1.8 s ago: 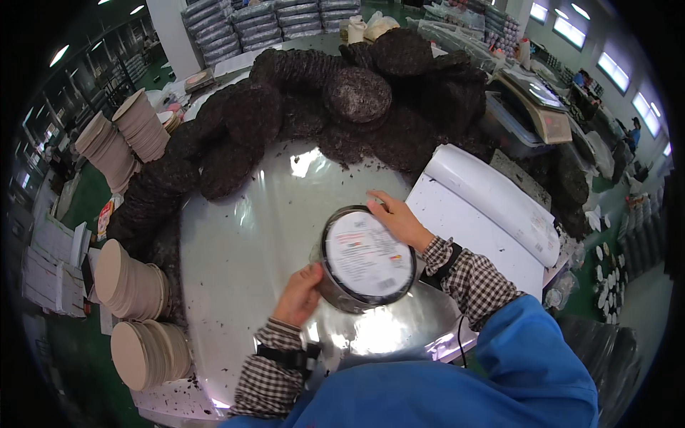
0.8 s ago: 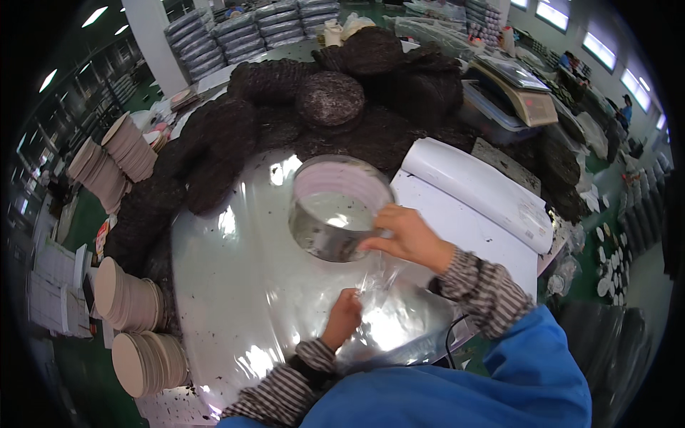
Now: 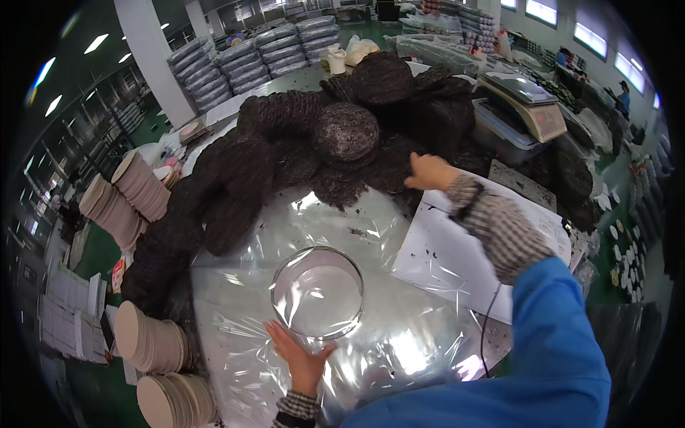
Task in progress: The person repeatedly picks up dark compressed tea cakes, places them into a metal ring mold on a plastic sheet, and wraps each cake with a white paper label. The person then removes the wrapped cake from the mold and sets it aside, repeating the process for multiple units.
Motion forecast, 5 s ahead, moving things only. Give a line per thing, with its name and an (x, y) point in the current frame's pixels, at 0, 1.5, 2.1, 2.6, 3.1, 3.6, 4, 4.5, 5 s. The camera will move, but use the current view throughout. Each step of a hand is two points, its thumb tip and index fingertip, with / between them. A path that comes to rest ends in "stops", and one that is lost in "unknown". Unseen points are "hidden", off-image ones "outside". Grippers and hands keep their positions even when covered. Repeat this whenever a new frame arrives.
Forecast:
dark tea cake: (398, 166) (302, 242) (331, 296) (338, 288) stops
dark tea fragment: hidden hidden hidden hidden (472, 164) (351, 238) (374, 219) stops
speckled dark tea cake: (347, 132) (347, 132) (347, 132) (347, 132) (347, 132) (347, 132) (347, 132) (347, 136) (313, 155)
left hand: (340, 350)/(283, 320) (301, 332)/(298, 319) (322, 324)/(315, 276) (343, 329)/(340, 331) (338, 333)/(337, 327) (326, 235)/(328, 231) (358, 250)/(356, 242) (327, 250)/(331, 248) (289, 159)/(276, 164)
right hand: (409, 188)/(418, 168) (353, 279)/(334, 264) (350, 298)/(343, 280) (481, 161)/(486, 160) (488, 162)/(480, 154) (356, 225)/(349, 203) (376, 191)/(367, 183) (372, 129)/(392, 136) (342, 141)/(334, 152)

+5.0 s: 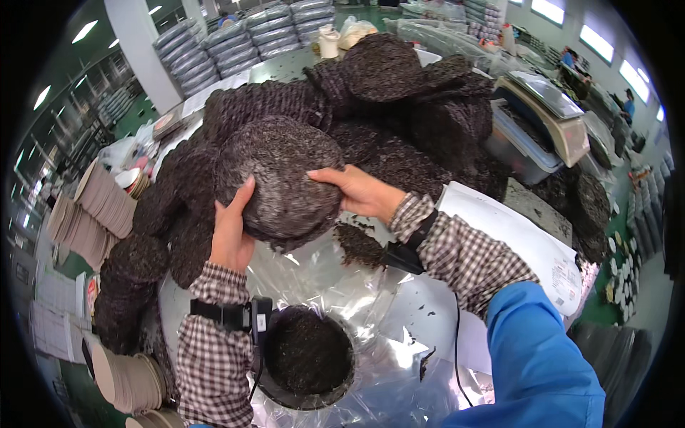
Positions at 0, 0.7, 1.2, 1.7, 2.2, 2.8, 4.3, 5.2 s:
speckled dark tea cake: (280, 179) (318, 174) (283, 161) (291, 185) stops
dark tea cake: hidden hidden hidden (369, 212) (241, 288) (239, 270) (296, 345) (298, 347)
left hand: (247, 186)/(237, 185) (283, 177)/(299, 174) (263, 171)/(260, 175) (365, 261)/(377, 236) (230, 281)/(219, 260) (233, 277)/(228, 257) (333, 361)/(321, 319) outside/(348, 425)
right hand: (322, 158)/(313, 166) (398, 200)/(401, 161) (384, 164)/(391, 148) (383, 212)/(400, 183) (387, 201)/(391, 192) (427, 193)/(428, 165) (345, 349)/(346, 324) (431, 376)/(428, 373)

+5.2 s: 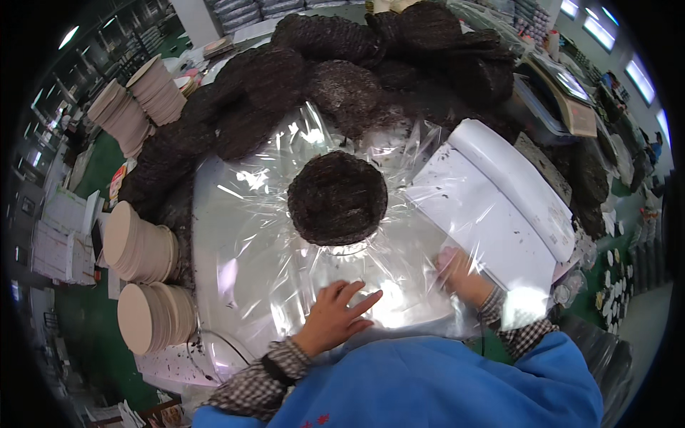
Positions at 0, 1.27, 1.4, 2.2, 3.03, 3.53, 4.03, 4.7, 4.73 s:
metal ring mold: (338, 212) (338, 212) (338, 212) (338, 212) (338, 212) (338, 212) (338, 212) (373, 226) (374, 227)
clear plastic sheet: (338, 230) (342, 197) (333, 190) (350, 225) (359, 219) (365, 216) (363, 223) (374, 223) (376, 224)
dark tea cake: (337, 198) (351, 224) (348, 227) (355, 228) (362, 224) (368, 221) (371, 218) (374, 222) (376, 223)
round white paper label: hidden hidden hidden hidden (559, 231) (581, 220) (380, 205) (376, 221) (376, 222)
left hand: (360, 311)/(367, 290) (346, 238)/(348, 231) (353, 239)/(357, 223) (345, 230)/(333, 203) (373, 232)/(370, 213) (379, 231)/(377, 211) (380, 231)/(376, 188) (356, 211)/(342, 185) (340, 198)/(328, 180)
right hand: (442, 269)/(440, 265) (423, 170)/(410, 179) (360, 222)/(354, 184) (362, 238)/(352, 218) (539, 241)/(551, 221) (575, 231)/(578, 222) (364, 222)/(356, 189) (382, 181)/(385, 180) (386, 181)/(387, 179)

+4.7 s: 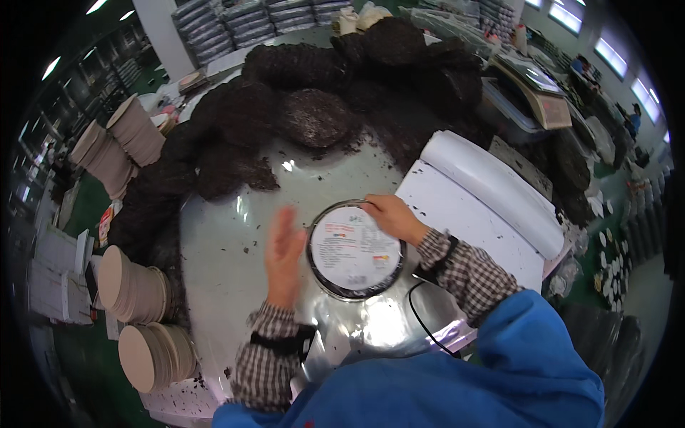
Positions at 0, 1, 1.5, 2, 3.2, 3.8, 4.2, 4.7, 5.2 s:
metal ring mold: (356, 251) (354, 231) (394, 222) (320, 241) stops
speckled dark tea cake: (316, 118) (316, 118) (316, 118) (316, 118) (316, 118) (316, 118) (316, 118) (316, 118) (331, 94)
clear plastic sheet: hidden (332, 303) (342, 314) (336, 240) (322, 251) stops
round cardboard disc: hidden hidden hidden (136, 370) (130, 352) hidden hidden hidden hidden
dark tea cake: hidden hidden hidden (394, 42) (368, 79) (320, 230) (319, 237) stops
left hand: (317, 231)/(304, 213) (385, 311)/(380, 305) (419, 333)/(416, 331) (368, 272)/(379, 254) (149, 372)/(130, 356) (315, 273)/(296, 217) (312, 241)/(297, 209) (232, 217)/(220, 202) (261, 209)/(264, 196)
right hand: (361, 207)/(363, 205) (394, 267)/(397, 250) (435, 272)/(446, 255) (413, 310)/(402, 291) (406, 73)/(401, 71) (353, 248)/(342, 212) (339, 255)/(330, 235) (296, 155)/(300, 150) (352, 102)/(344, 98)

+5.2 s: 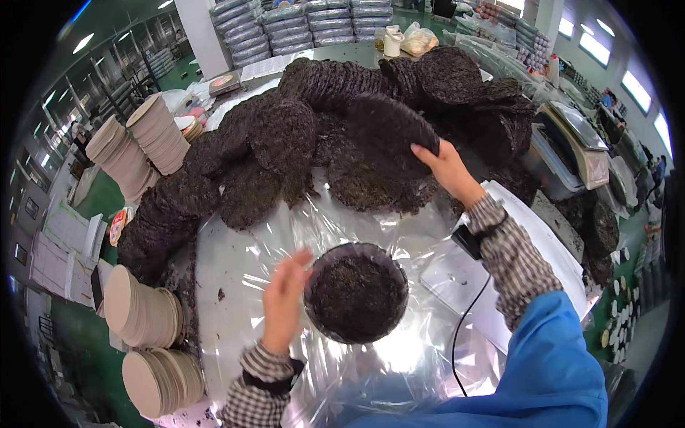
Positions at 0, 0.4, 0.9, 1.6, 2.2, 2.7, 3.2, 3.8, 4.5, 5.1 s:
speckled dark tea cake: (392, 136) (354, 291) (350, 289) (353, 282) (355, 295) (352, 303) (359, 304) (361, 291) (360, 301) (377, 305)
clear plastic sheet: (355, 305) (355, 305) (355, 305) (355, 305) (355, 305) (355, 305) (355, 305) (355, 305) (335, 308) (375, 280)
left hand: (299, 267)/(303, 247) (310, 275)/(300, 252) (363, 293)/(358, 284) (367, 321)/(367, 266) (368, 331)/(373, 280) (369, 334)/(367, 290) (374, 335)/(373, 294) (373, 328)/(367, 290) outside/(364, 420) (371, 311)/(376, 302)
right hand: (413, 148)/(403, 141) (375, 271)/(376, 224) (374, 270)/(368, 254) (382, 312)/(400, 292) (428, 202)/(420, 172) (423, 183)/(449, 163) (429, 164)/(433, 162) (465, 354)/(445, 338) (364, 343)/(361, 321) (489, 258)/(486, 236)

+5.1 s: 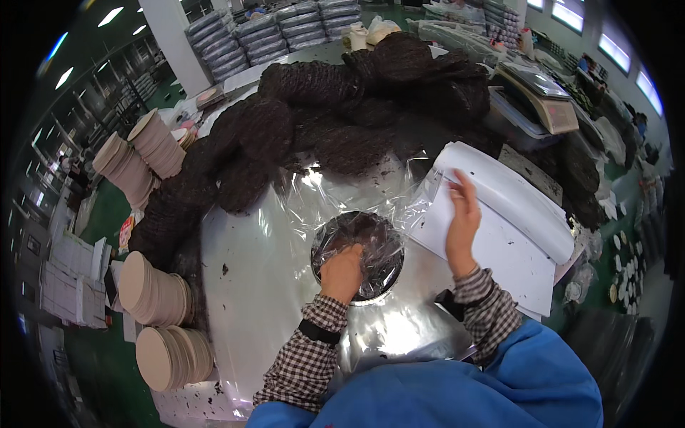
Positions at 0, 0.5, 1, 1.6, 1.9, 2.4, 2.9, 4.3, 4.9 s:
clear plastic sheet: (351, 230) (332, 228) (351, 251) (371, 244) (368, 247) (367, 245) (357, 252) hidden hidden
round white paper label: hidden hidden hidden hidden (471, 163) (468, 164) (358, 237) hidden hidden
white label backing sheet: (508, 196) (508, 196) (508, 196) (508, 196) (478, 237) (466, 229) stops
left hand: (354, 262)/(357, 254) (323, 237)/(313, 221) (352, 260)/(346, 232) (380, 265)/(372, 233) (374, 264)/(365, 235) (379, 263)/(369, 235) (368, 256)/(348, 223) (284, 248)/(273, 235) (281, 275)/(267, 251)
right hand: (446, 193)/(442, 178) (349, 280)/(345, 254) (360, 273)/(355, 255) (537, 230)/(559, 209) (504, 250)/(498, 252) (459, 168)/(460, 168) (352, 274)/(341, 235) (635, 194)/(626, 189) (496, 161)/(490, 131)

